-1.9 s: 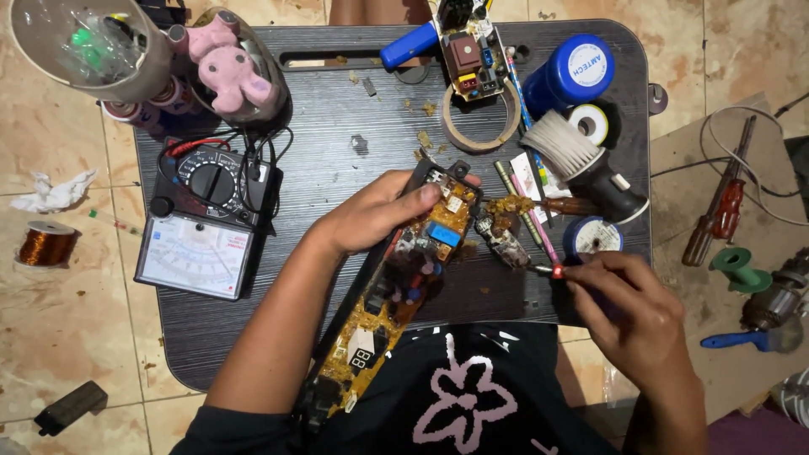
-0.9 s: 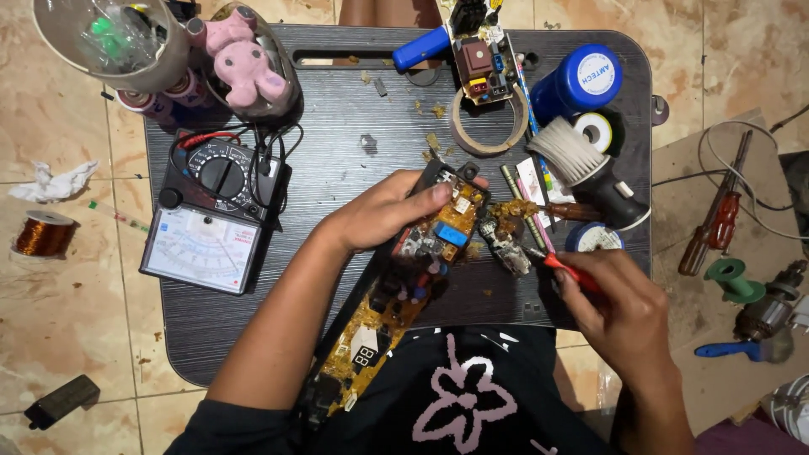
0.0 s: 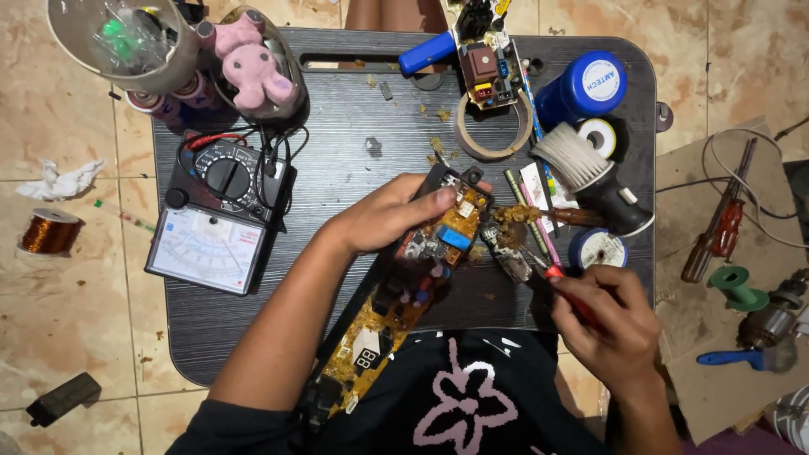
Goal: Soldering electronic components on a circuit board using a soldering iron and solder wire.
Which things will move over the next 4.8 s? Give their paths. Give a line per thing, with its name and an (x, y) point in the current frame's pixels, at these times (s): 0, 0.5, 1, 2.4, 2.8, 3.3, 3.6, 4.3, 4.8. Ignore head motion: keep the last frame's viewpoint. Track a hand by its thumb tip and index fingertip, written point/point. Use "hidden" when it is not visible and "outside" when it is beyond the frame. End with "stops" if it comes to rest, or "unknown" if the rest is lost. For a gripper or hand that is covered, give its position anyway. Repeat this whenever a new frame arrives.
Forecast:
red-handled screwdriver-like tool: (562, 282) (560, 269) (565, 275) (580, 251) (572, 235) (570, 251) (586, 257) (529, 182) (503, 218)
long yellow circuit board in black housing: (398, 294) (395, 295) (394, 295) (389, 297) (390, 296) (389, 296) (392, 296) (383, 300) (377, 299)
left hand: (449, 194)/(483, 187) (440, 184)/(484, 184) (445, 187)/(479, 187) (446, 191)/(460, 217) (446, 191)/(483, 195) (445, 190)/(460, 215) (432, 181)/(454, 179) (413, 164)/(430, 152) (407, 165)/(440, 167)
right hand: (562, 292)/(561, 280) (554, 274)/(562, 258) (560, 277)/(562, 262) (584, 250)/(581, 237) (564, 248)/(566, 233) (573, 268)/(568, 260) (578, 264)/(600, 243) (546, 177)/(552, 161) (500, 218)/(525, 214)

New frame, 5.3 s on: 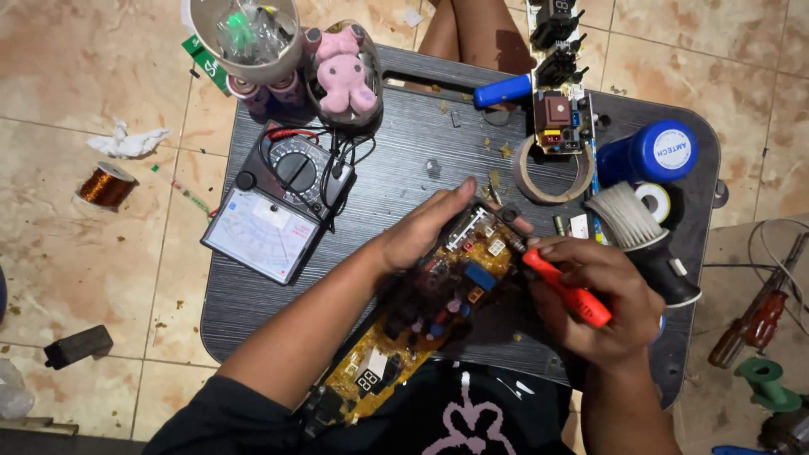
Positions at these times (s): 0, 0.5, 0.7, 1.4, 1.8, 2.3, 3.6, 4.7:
red-handled screwdriver-like tool: (554, 277) (550, 273) (555, 273) (539, 268) (537, 266) (537, 262) (551, 244) (526, 271)
left hand: (476, 183)/(528, 226) (474, 189)/(526, 231) (476, 196)/(527, 233) (468, 191)/(477, 186) (467, 196)/(481, 186) (470, 197)/(488, 190) (489, 212)/(477, 247) (472, 194)/(491, 199)
right hand: (538, 285)/(570, 280) (531, 275)/(544, 265) (532, 275)/(545, 263) (519, 267)/(529, 260) (513, 262)/(524, 261) (513, 259)/(526, 255) (555, 243)/(550, 238) (510, 268)/(518, 264)

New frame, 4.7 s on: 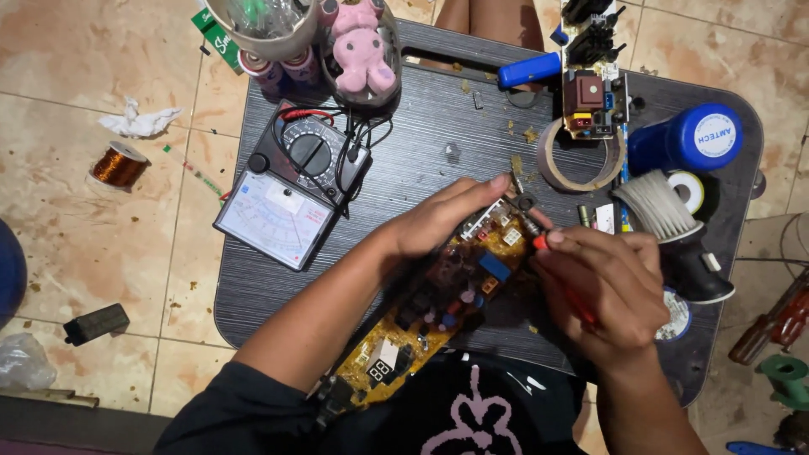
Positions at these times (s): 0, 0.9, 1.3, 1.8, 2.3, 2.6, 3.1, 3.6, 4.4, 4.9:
red-handled screwdriver-like tool: (554, 263) (550, 257) (553, 261) (555, 255) (562, 254) (572, 239) (568, 207) (568, 200) (620, 207) (577, 269)
long yellow circuit board in black housing: (430, 303) (428, 304) (424, 308) (426, 305) (431, 310) (427, 314) (424, 321) (425, 322) (426, 319) (427, 312)
left hand: (498, 179)/(514, 185) (483, 178)/(501, 169) (478, 186)/(502, 173) (497, 180)/(531, 212) (503, 186)/(516, 188) (509, 193)/(534, 204) (515, 203)/(525, 246) (516, 204)/(548, 232) (505, 196)/(547, 233) (502, 188)/(532, 219)
right hand: (536, 259)/(546, 256) (526, 249)/(539, 255) (534, 259)/(545, 255) (508, 313)/(548, 236) (537, 247)/(549, 231) (555, 234)/(552, 221) (546, 209)/(546, 215) (543, 206)/(552, 226) (607, 195)/(599, 208) (553, 262)/(560, 250)

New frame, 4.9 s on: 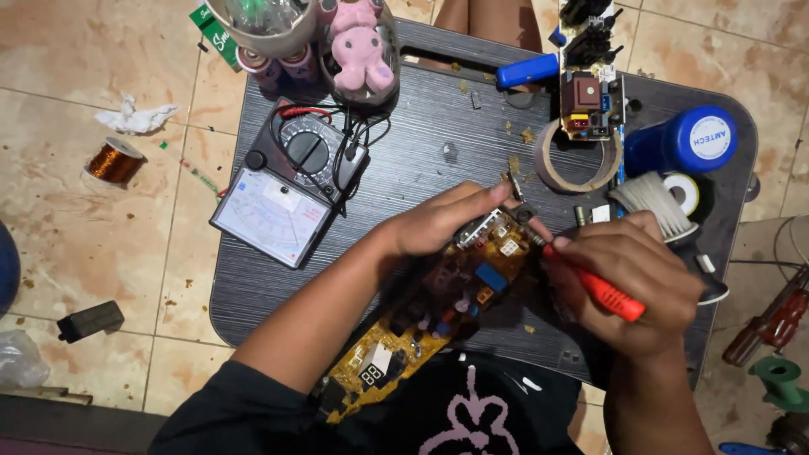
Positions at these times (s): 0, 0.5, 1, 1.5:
red-handled screwdriver-like tool: (574, 268) (572, 258) (562, 260) (555, 263)
left hand: (500, 187)/(530, 219) (499, 187)/(530, 221) (496, 186)/(518, 206) (495, 181)/(533, 215)
right hand: (551, 261)/(557, 249) (553, 259)/(555, 238) (541, 263)/(541, 242) (527, 261)/(530, 238)

